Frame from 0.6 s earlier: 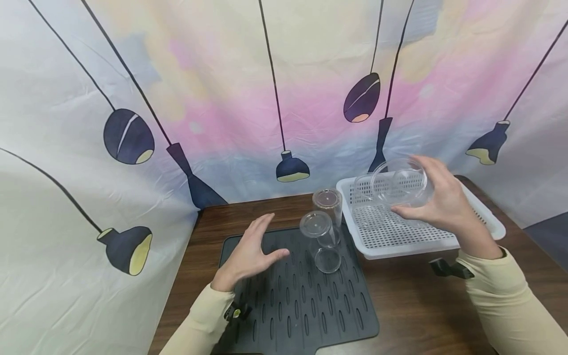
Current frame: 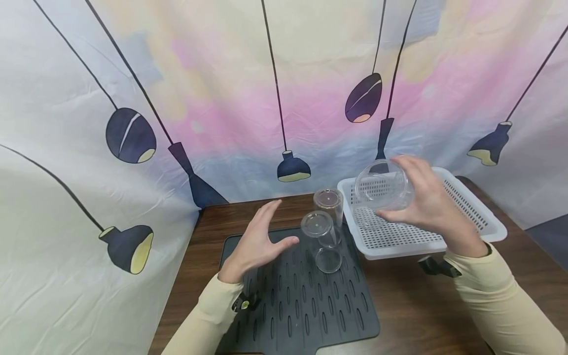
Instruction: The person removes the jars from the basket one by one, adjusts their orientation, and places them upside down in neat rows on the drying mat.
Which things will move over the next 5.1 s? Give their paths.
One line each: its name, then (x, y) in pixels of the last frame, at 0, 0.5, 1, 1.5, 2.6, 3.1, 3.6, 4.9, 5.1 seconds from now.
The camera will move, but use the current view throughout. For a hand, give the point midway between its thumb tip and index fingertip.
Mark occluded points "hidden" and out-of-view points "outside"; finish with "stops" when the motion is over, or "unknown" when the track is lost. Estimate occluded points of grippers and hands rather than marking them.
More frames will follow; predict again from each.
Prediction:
tall wide clear plastic jar: (389, 192) (376, 196) (365, 196) (357, 195) (347, 198) stops
left hand: (283, 219) (289, 211) (297, 205) (303, 199) (315, 196) (318, 198) (321, 198) (316, 196) (315, 196)
right hand: (378, 188) (362, 193) (350, 196) (341, 197) (328, 200) (324, 203) (321, 204) (348, 190) (357, 186)

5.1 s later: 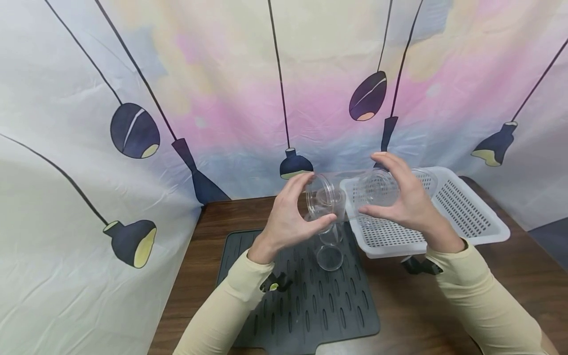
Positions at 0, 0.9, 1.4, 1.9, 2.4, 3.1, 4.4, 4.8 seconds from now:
tall wide clear plastic jar: (349, 194) (350, 194) (352, 192) (352, 192) (355, 193) (357, 193) (364, 208) (360, 220)
left hand: (318, 195) (317, 196) (316, 195) (317, 196) (318, 197) (315, 196) (283, 207) (280, 214)
right hand: (360, 185) (377, 176) (381, 176) (379, 180) (378, 181) (379, 179) (390, 184) (384, 193)

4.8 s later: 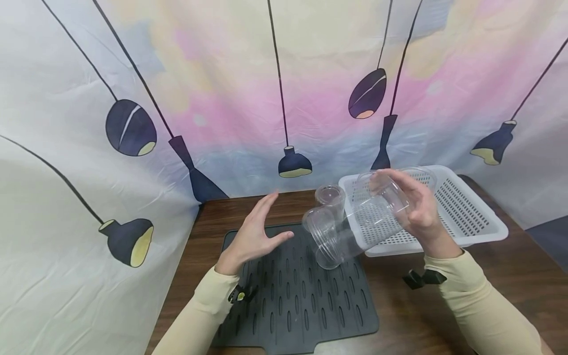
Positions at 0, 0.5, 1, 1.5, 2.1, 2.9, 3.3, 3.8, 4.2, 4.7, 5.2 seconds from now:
tall wide clear plastic jar: (359, 219) (354, 233) (351, 246) (349, 252) (346, 258) (341, 272) (339, 276) (339, 281) stops
left hand: (279, 213) (276, 219) (276, 230) (275, 235) (275, 241) (274, 246) (274, 247) (275, 254) (275, 257) stops
right hand: (384, 192) (377, 207) (363, 225) (352, 236) (344, 250) (333, 267) (330, 272) (328, 275) stops

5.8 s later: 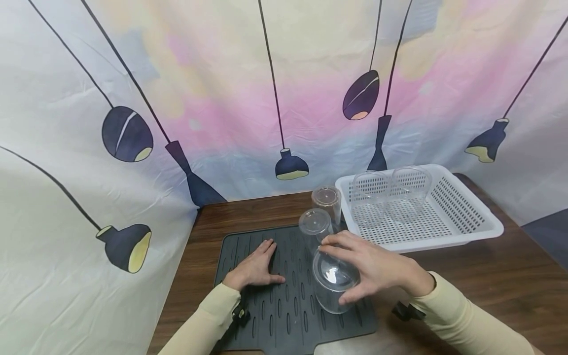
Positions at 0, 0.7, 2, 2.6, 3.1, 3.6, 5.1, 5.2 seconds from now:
right hand: (322, 277) (330, 270) (363, 208) (379, 179) (395, 164) (405, 157) (413, 159) (412, 161)

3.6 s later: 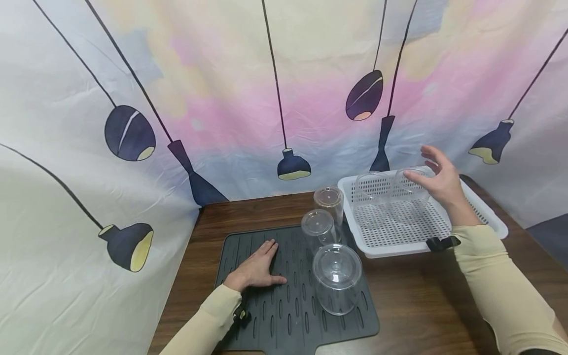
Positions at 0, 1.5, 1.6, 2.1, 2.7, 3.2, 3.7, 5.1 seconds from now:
short wide clear plastic jar: (412, 195) (412, 195) (412, 195) (412, 195) (412, 195) (413, 196) (414, 196) (422, 188)
right hand: (409, 158) (417, 160) (415, 162) (410, 173) (412, 178) (414, 182) (414, 185) (421, 174)

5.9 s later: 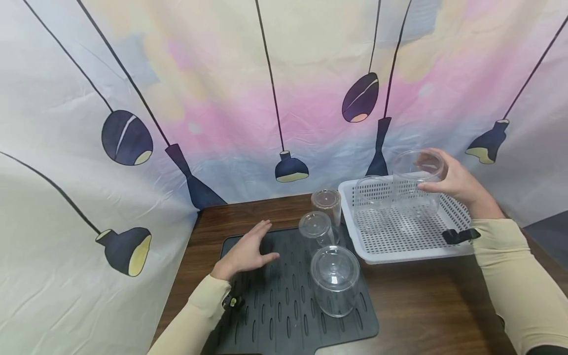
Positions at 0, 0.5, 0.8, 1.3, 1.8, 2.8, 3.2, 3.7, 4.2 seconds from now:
short wide clear plastic jar: (417, 182) (416, 180) (415, 177) (413, 174) (405, 171) (388, 175) (377, 179) (367, 183) (360, 187)
left hand: (268, 240) (265, 221) (266, 213) (271, 205) (278, 197) (295, 190) (299, 189) (309, 188) (321, 189)
right hand: (413, 169) (411, 166) (411, 165) (409, 164) (400, 165) (381, 175) (371, 179) (359, 184) (353, 187)

